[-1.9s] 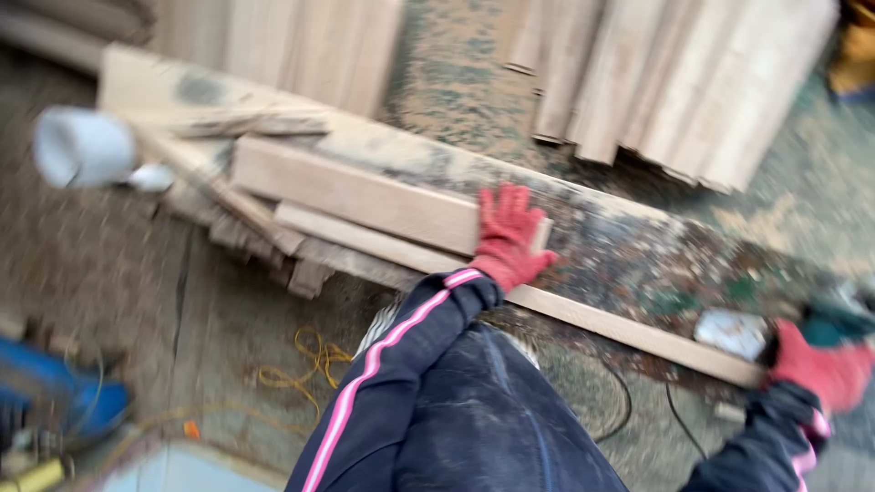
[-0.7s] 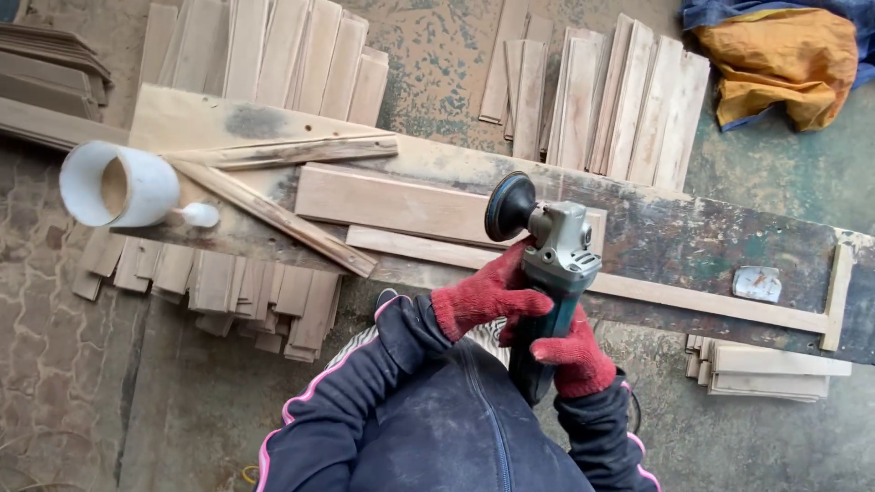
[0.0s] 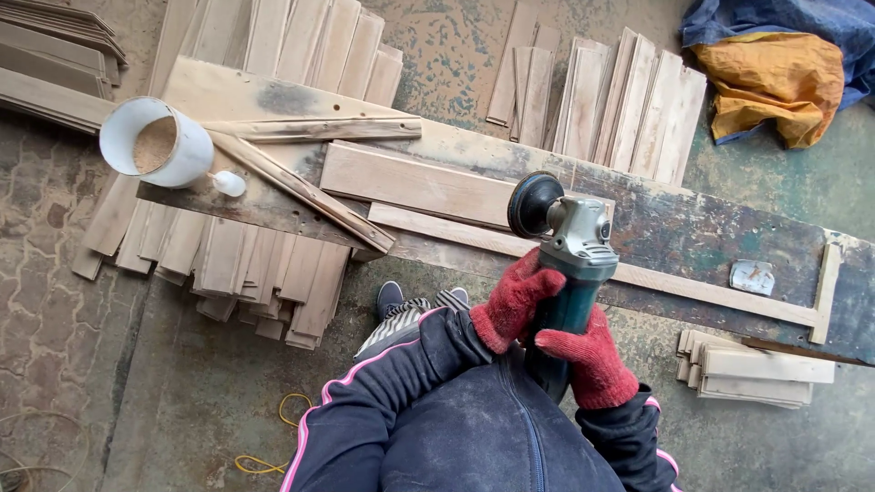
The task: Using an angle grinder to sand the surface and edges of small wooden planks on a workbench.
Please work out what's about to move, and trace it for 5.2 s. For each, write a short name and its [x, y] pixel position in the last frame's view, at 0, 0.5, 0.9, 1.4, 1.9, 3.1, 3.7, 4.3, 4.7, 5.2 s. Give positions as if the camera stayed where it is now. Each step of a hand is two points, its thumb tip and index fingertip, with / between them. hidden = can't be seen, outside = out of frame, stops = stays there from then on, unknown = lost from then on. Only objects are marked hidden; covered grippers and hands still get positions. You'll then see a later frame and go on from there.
teal and silver angle grinder: [569, 276] [571, 283] [522, 245] [461, 219] [470, 223] [434, 204] [366, 190] [447, 196] [498, 206] [435, 201]
left hand: [569, 276]/[576, 255] [611, 321]/[595, 272] [555, 266]/[536, 244] [485, 243]/[472, 236] [493, 243]/[484, 238] [463, 199]/[457, 204] [398, 180]/[396, 193] [475, 200]/[466, 202] [518, 212]/[509, 213] [462, 198]/[457, 206]
right hand: [521, 341]/[541, 293] [544, 347]/[561, 299] [499, 327]/[523, 292] [431, 285]/[457, 266] [429, 286]/[460, 271] [416, 269]/[442, 254] [366, 260]/[389, 239] [424, 262]/[450, 248] [467, 270]/[494, 259] [411, 260]/[439, 251]

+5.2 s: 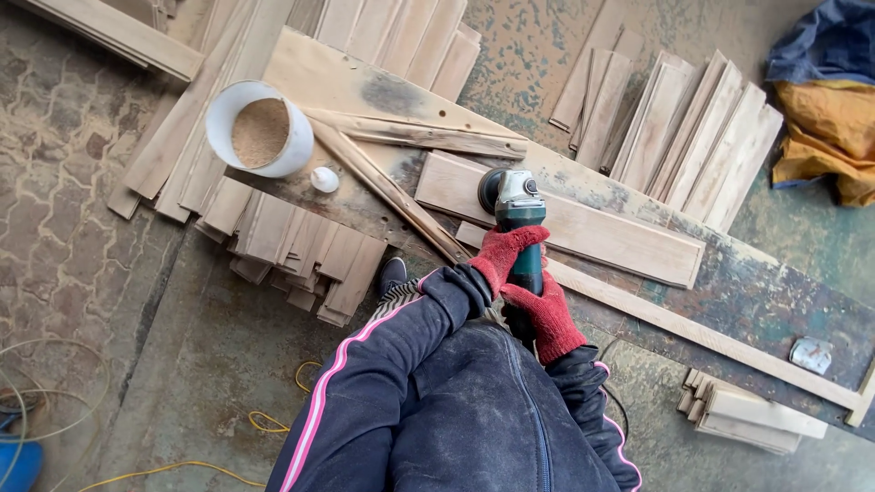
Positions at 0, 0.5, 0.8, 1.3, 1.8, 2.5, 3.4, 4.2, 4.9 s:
teal and silver angle grinder: [520, 227] [463, 219] [488, 222] [453, 222] [545, 239] [455, 205] [590, 247] [491, 214] [509, 223]
left hand: [552, 233]/[533, 231] [499, 221]/[483, 220] [525, 229]/[511, 225] [493, 220]/[478, 224] [568, 251]/[553, 245] [488, 206]/[477, 207] [612, 260]/[595, 254] [523, 220]/[511, 220] [541, 234]/[526, 230]
right hand: [492, 291]/[515, 281] [450, 284]/[473, 272] [469, 289]/[492, 281] [444, 291]/[467, 273] [512, 298]/[533, 293] [440, 274]/[462, 262] [551, 294]/[566, 295] [476, 279]/[494, 271] [487, 286]/[506, 280]

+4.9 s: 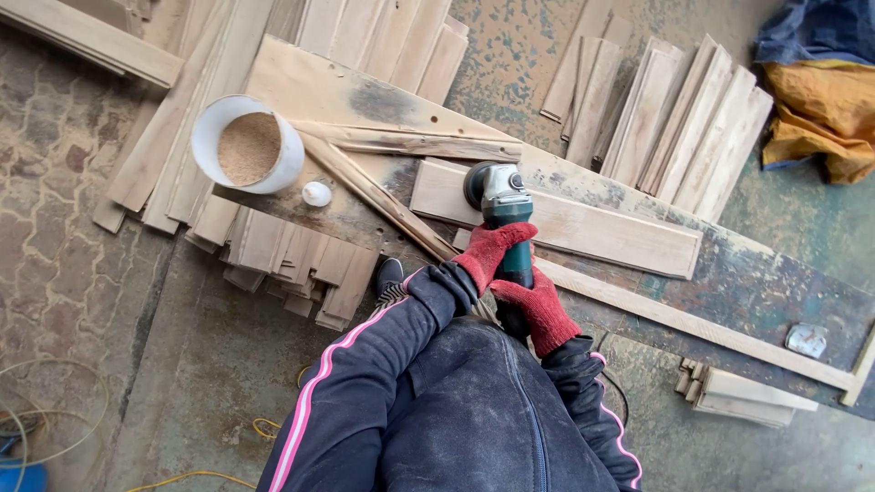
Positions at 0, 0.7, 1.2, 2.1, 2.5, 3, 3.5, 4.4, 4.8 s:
teal and silver angle grinder: [507, 221] [485, 231] [539, 254] [459, 235] [464, 228] [547, 237] [534, 231] [503, 217] [576, 251]
left hand: [540, 231]/[525, 226] [523, 239]/[506, 233] [561, 265]/[548, 258] [494, 241]/[483, 240] [493, 234]/[484, 232] [569, 248]/[552, 241] [557, 240]/[541, 234] [537, 224]/[521, 222] [595, 262]/[579, 254]
right hand: [488, 286]/[507, 278] [467, 301]/[488, 282] [504, 314]/[522, 307] [446, 303]/[469, 288] [451, 294]/[474, 282] [512, 295]/[531, 294] [504, 291]/[524, 286] [485, 282]/[505, 276] [540, 302]/[555, 304]

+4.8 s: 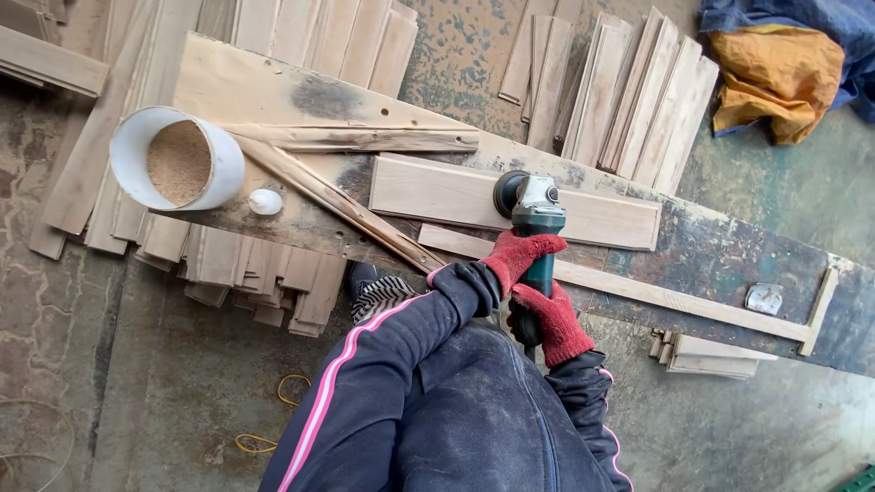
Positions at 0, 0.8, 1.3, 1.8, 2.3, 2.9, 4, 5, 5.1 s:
teal and silver angle grinder: [536, 232] [432, 224] [456, 219] [426, 227] [470, 213] [427, 214] [421, 232] [492, 222] [470, 219]
left hand: [556, 241]/[541, 235] [463, 226]/[453, 223] [478, 223]/[468, 217] [464, 230]/[454, 229] [494, 218]/[483, 216] [459, 214]/[452, 215] [454, 234]/[443, 229] [521, 231]/[506, 224] [496, 226]/[486, 222]
right hand: [504, 288]/[520, 288] [421, 298]/[444, 280] [437, 289]/[461, 277] [422, 298]/[443, 278] [456, 281]/[476, 273] [423, 289]/[444, 273] [408, 309]/[430, 287] [468, 291]/[487, 283] [458, 292]/[477, 282]

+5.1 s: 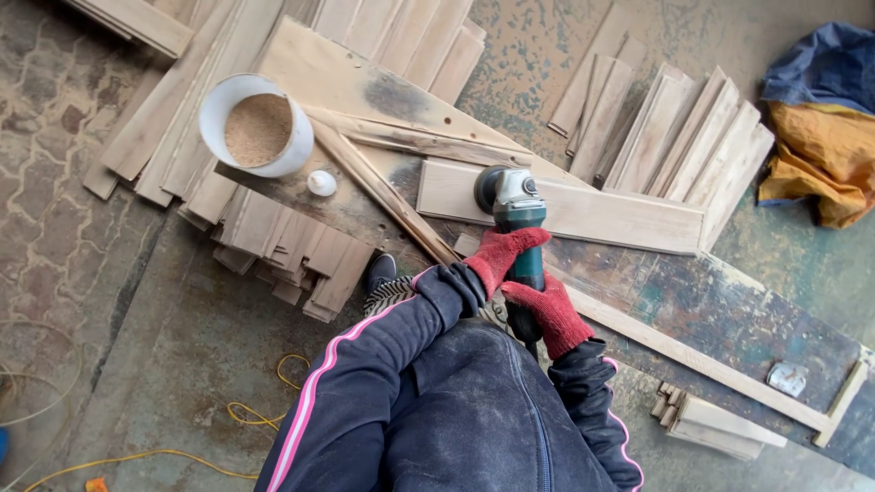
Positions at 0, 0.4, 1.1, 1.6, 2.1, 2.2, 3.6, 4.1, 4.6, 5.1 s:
teal and silver angle grinder: [518, 225] [464, 208] [542, 225] [573, 222] [484, 218] [483, 219] [536, 229] [551, 227] [558, 232] [459, 230]
left hand: [542, 237]/[529, 233] [503, 211]/[485, 212] [570, 236]/[550, 230] [596, 233]/[579, 229] [526, 225]/[506, 223] [526, 226]/[506, 226] [563, 243]/[547, 233] [577, 242]/[561, 234] [578, 245]/[561, 240] [499, 241]/[482, 235]
right hand: [495, 292]/[513, 287] [450, 282]/[469, 267] [530, 288]/[544, 284] [551, 280]/[565, 280] [470, 286]/[489, 273] [469, 287]/[489, 274] [512, 290]/[527, 283] [522, 285]/[537, 282] [528, 290]/[542, 289] [453, 305]/[472, 287]

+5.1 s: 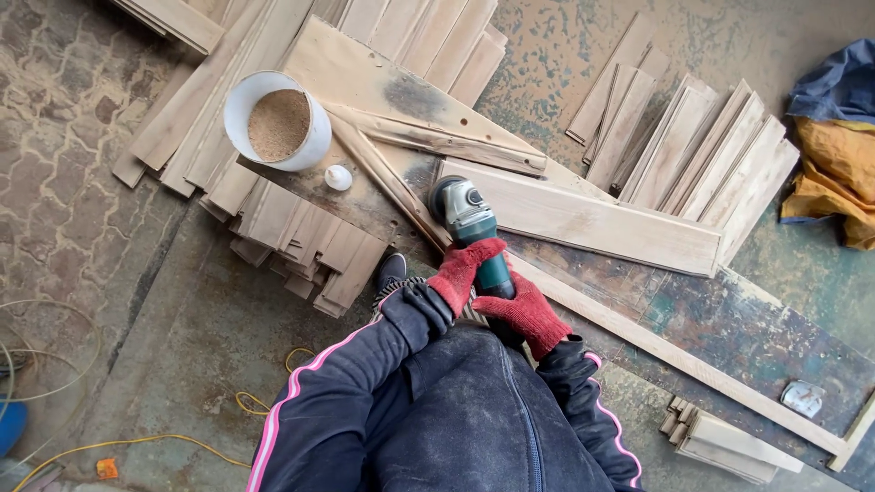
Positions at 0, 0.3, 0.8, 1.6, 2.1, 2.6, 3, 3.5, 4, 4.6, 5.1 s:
teal and silver angle grinder: [476, 234] [516, 245] [536, 262] [533, 249] [515, 245] [537, 251] [733, 428] outside [761, 475] [726, 478] [622, 345]
wide pale wooden plank: [577, 220] [577, 220] [577, 220] [577, 220] [577, 220] [577, 220] [585, 234] [549, 248] [572, 248] [543, 236] [564, 246]
left hand: [515, 246]/[499, 240] [545, 258]/[531, 249] [558, 276]/[545, 266] [558, 262]/[545, 250] [540, 260]/[527, 251] [562, 288]/[549, 259] [612, 298]/[619, 235] [580, 292]/[603, 252] [642, 308]/[670, 282] [666, 317]/[677, 314] [654, 384]/[634, 353]
right hand: [465, 307]/[485, 291] [488, 309]/[510, 298] [501, 323]/[519, 314] [497, 308]/[515, 304] [490, 312]/[508, 298] [517, 305]/[539, 262] [682, 436]/[695, 407] outside/[695, 483] [714, 483]/[718, 452] [688, 487]/[688, 458] [570, 372]/[587, 361]

